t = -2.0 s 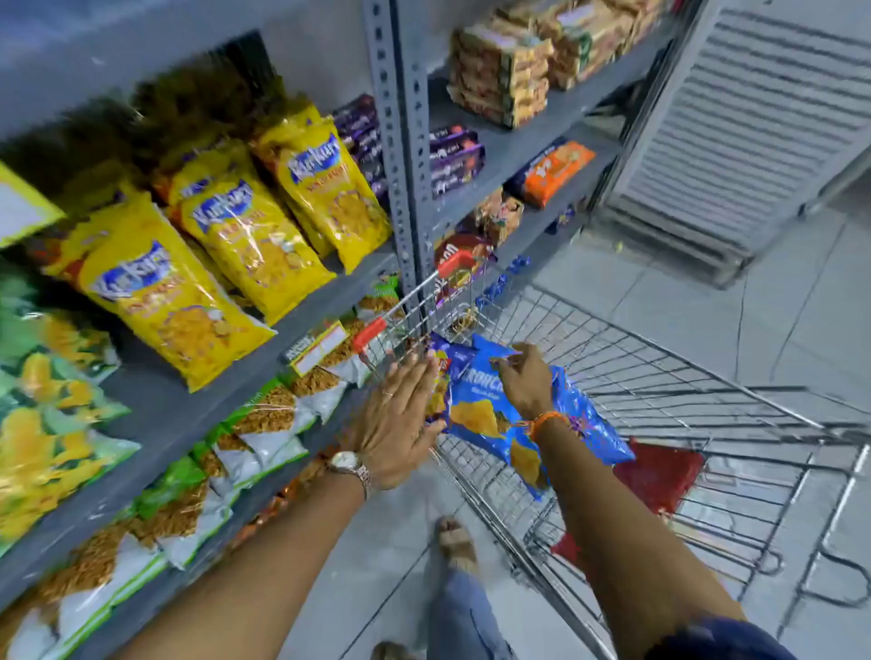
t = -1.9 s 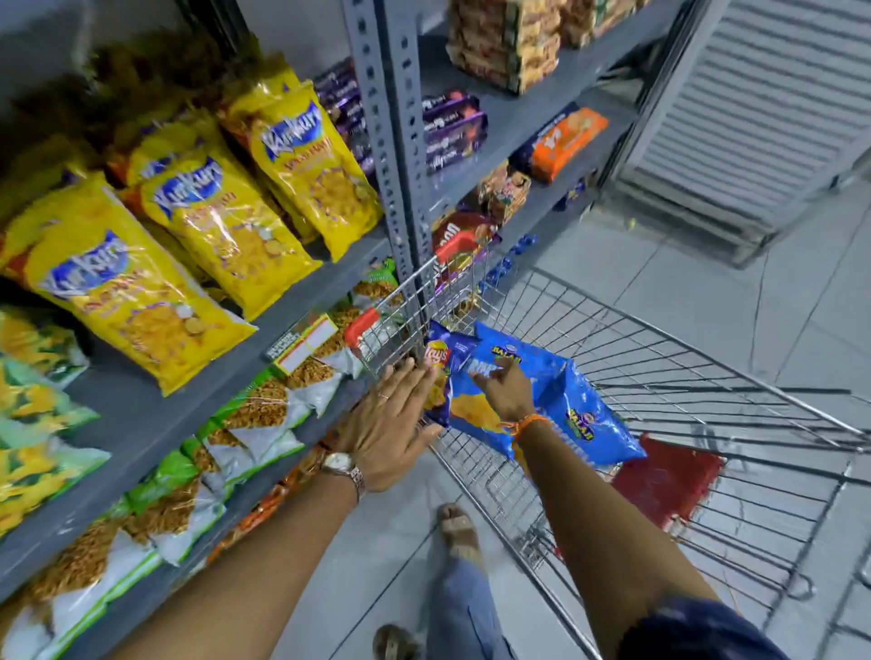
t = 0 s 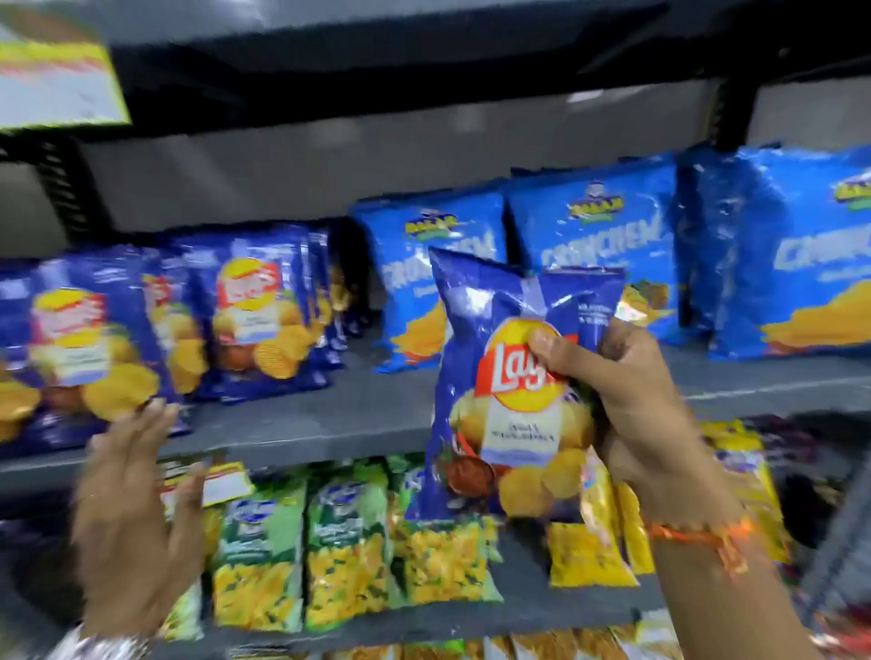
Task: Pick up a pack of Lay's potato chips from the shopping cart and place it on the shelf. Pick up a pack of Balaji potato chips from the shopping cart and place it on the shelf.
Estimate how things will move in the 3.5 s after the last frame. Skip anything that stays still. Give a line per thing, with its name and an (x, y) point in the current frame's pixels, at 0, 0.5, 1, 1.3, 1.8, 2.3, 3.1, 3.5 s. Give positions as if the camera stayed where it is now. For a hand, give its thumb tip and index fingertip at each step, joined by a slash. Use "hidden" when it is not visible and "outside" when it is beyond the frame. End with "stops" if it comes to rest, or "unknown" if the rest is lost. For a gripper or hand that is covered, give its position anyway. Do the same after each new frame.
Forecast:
dark blue Lay's chips pack: (517, 392) (265, 330) (244, 341) (245, 344) (245, 344) hidden hidden hidden
right hand: (535, 354)/(525, 336) (269, 301)/(282, 293) (241, 302)/(273, 293) (303, 284)/(340, 278) (722, 407)/(737, 414) outside outside outside

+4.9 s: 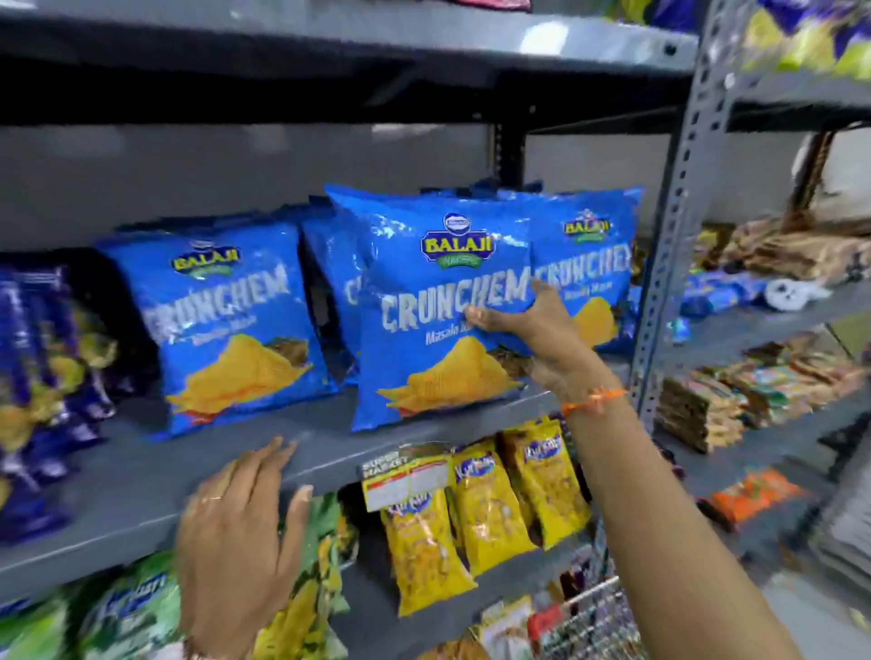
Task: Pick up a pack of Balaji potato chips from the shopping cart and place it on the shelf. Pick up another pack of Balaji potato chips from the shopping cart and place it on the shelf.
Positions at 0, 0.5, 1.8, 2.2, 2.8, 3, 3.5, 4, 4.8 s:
blue Balaji Crunchem chips pack: (438, 308) (411, 307) hidden hidden hidden hidden hidden (402, 304) (402, 304)
blue Balaji Crunchem chips pack: hidden hidden hidden hidden outside outside (670, 618) (495, 425) (218, 349)
left hand: (303, 484)/(284, 450) (301, 490)/(285, 449) outside outside outside outside outside (290, 532)/(272, 476) (136, 575)/(140, 524)
right hand: (472, 321)/(484, 298) (437, 312)/(437, 300) unknown

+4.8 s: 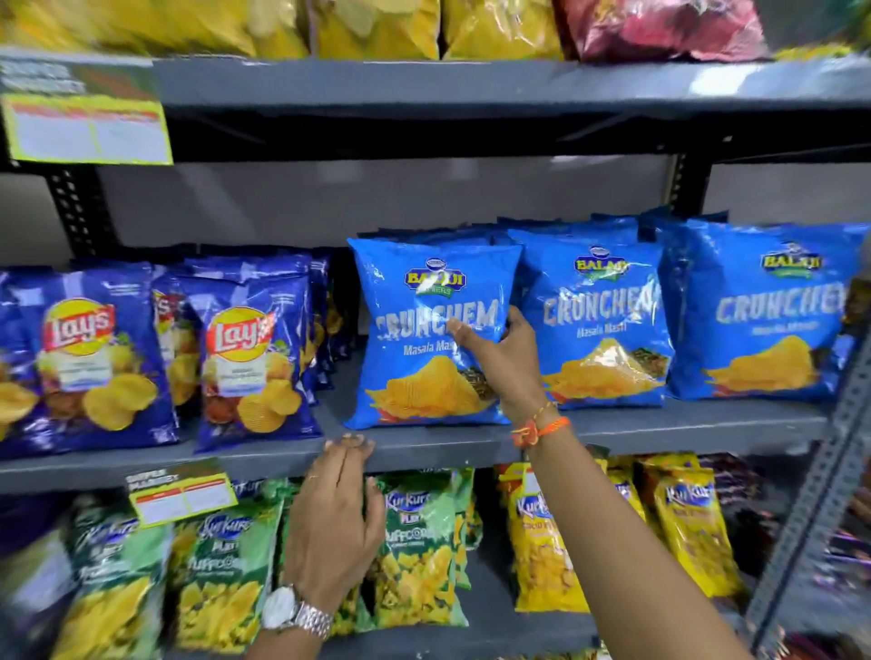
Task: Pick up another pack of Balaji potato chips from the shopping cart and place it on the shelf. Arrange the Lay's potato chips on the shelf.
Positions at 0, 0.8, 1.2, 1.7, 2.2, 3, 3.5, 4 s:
blue Balaji Crunchem chips pack: (595, 320) (595, 320) (592, 323) (589, 322) (592, 325) (552, 328) stops
left hand: (366, 482)/(365, 448) (367, 494)/(366, 453) (369, 491)/(365, 453) (367, 492)/(365, 454) (367, 495)/(369, 453) (96, 509)/(117, 464) (91, 503)/(117, 463) (93, 501)/(119, 462)
right hand: (450, 329)/(472, 314) (458, 355)/(513, 307) (608, 346)/(656, 328) (619, 355)/(619, 325) (622, 344)/(682, 310) (234, 410)/(262, 370) (205, 408)/(273, 343) (206, 401)/(273, 347)

